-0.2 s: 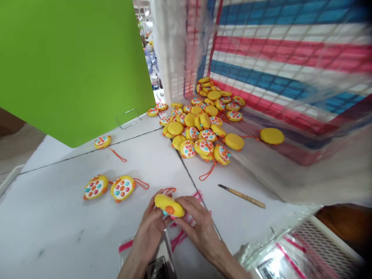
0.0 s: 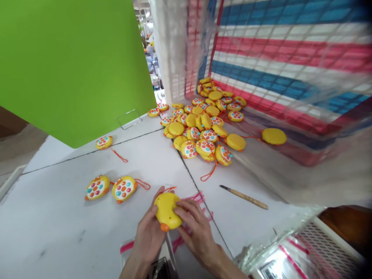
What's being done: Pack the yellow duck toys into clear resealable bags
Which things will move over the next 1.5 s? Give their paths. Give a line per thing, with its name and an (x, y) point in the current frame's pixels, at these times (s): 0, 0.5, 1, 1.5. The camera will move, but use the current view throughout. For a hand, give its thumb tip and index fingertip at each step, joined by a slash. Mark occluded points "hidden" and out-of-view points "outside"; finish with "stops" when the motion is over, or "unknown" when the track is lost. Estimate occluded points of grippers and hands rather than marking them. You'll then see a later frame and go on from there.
yellow duck toy: (168, 211) (167, 204) stops
thin wooden-handled tool: (244, 197) (242, 197) (183, 206) (181, 209)
left hand: (156, 203)/(161, 189) (158, 189)/(166, 182) (159, 185)/(168, 179) (162, 188)/(169, 182)
right hand: (177, 224)/(172, 212) (227, 191)/(227, 188) (176, 206)/(175, 211) (172, 208)/(172, 214)

